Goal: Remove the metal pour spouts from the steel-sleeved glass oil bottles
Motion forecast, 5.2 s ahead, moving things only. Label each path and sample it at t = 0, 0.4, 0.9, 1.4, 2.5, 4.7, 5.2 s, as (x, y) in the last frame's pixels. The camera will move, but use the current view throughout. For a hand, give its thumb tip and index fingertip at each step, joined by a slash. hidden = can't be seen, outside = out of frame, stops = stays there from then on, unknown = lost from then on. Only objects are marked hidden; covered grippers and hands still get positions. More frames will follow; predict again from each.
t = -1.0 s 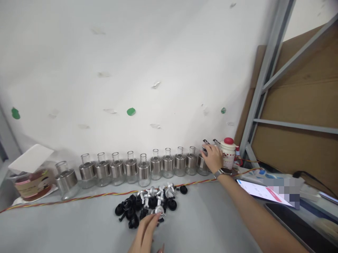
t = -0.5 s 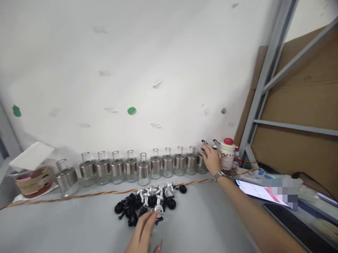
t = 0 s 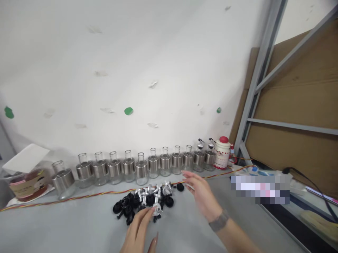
silver metal pour spout: hidden (145, 221) (145, 219) (153, 220) stops
round black spout stopper: (180, 187) (181, 187) (175, 190) (165, 206) (160, 216) (160, 219) (159, 230)
right hand: (189, 178)/(184, 172) (182, 190)/(177, 184) (177, 186)/(175, 186) (169, 202)/(165, 204) (164, 217)/(160, 213) (162, 216)/(165, 215) (161, 227)/(161, 230)

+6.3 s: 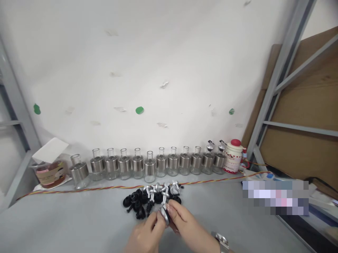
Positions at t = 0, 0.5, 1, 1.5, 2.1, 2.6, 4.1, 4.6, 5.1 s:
silver metal pour spout: (164, 216) (163, 218) (162, 218) (147, 197) (131, 187) (132, 191) (159, 232) (155, 230) (153, 229)
round black spout stopper: (167, 213) (168, 218) (167, 218) (151, 198) (133, 183) (134, 186) hidden hidden hidden
left hand: (153, 226)/(164, 216) (169, 221)/(163, 230) (164, 223)/(162, 233) (149, 200)/(147, 200) (136, 187)/(134, 187) (139, 191)/(135, 183) (169, 232)/(164, 219) (165, 224)/(159, 214) (159, 218)/(153, 199)
right hand: (166, 206)/(169, 220) (167, 211)/(166, 222) (166, 213)/(164, 224) (180, 193)/(175, 199) (149, 229)/(148, 224) (150, 222)/(151, 216) (159, 218)/(163, 217) (161, 213)/(161, 219) (161, 224)/(150, 229)

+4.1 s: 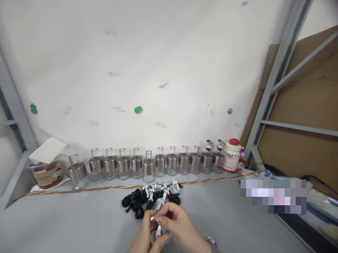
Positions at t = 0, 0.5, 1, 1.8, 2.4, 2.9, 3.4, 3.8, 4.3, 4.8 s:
silver metal pour spout: (158, 231) (154, 230) (152, 228) (144, 211) (146, 214) (140, 203) (145, 211) (153, 219) (156, 227) (155, 228)
small black spout flap: hidden hidden hidden hidden (164, 228) (165, 219) (166, 209) (157, 210) (160, 215) (158, 218)
left hand: (168, 231)/(163, 219) (164, 224)/(158, 213) (158, 218)/(152, 199) (155, 207)/(151, 202) (157, 211)/(154, 213) (147, 200)/(146, 195) (155, 205)/(149, 190) (158, 210)/(161, 200) (152, 200)/(165, 207) (155, 205)/(162, 204)
right hand: (158, 217)/(162, 217) (160, 212)/(160, 219) (160, 223)/(149, 228) (179, 197)/(177, 196) (173, 190)/(175, 196) (163, 244)/(165, 240) (167, 209)/(170, 206) (160, 224)/(163, 222) (161, 230)/(165, 227) (161, 224)/(164, 226)

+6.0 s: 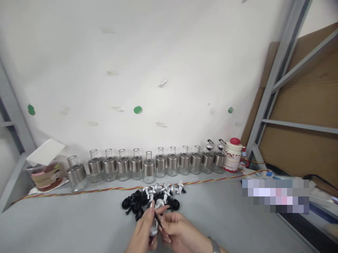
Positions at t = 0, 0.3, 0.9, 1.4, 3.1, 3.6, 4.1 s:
left hand: (153, 205)/(164, 208) (154, 206)/(164, 207) (156, 214)/(164, 211) (155, 200)/(166, 204) (151, 198)/(168, 207) (156, 205)/(168, 208) unknown
right hand: (160, 225)/(164, 231) (160, 228)/(164, 231) (158, 221)/(152, 225) (160, 210)/(157, 217) (161, 217)/(164, 223) (161, 214)/(161, 219) (161, 217)/(162, 224)

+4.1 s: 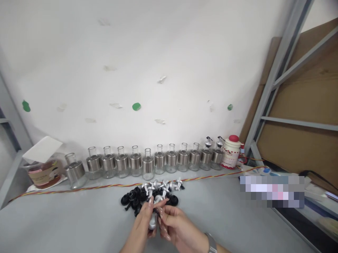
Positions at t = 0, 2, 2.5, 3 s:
small black spout flap: (157, 213) (156, 217) (155, 218) (155, 226)
right hand: (159, 212)/(161, 219) (159, 213)/(162, 223) (161, 213)/(161, 224) (160, 218)/(155, 225)

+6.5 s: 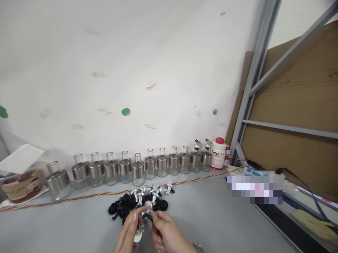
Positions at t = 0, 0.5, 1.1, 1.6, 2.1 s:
small black spout flap: (147, 215) (147, 216) (146, 218) (146, 220) (145, 223)
left hand: (136, 211)/(144, 209) (135, 213)/(142, 221) (135, 208)/(149, 207) (139, 208)/(148, 202) (140, 219)/(146, 207)

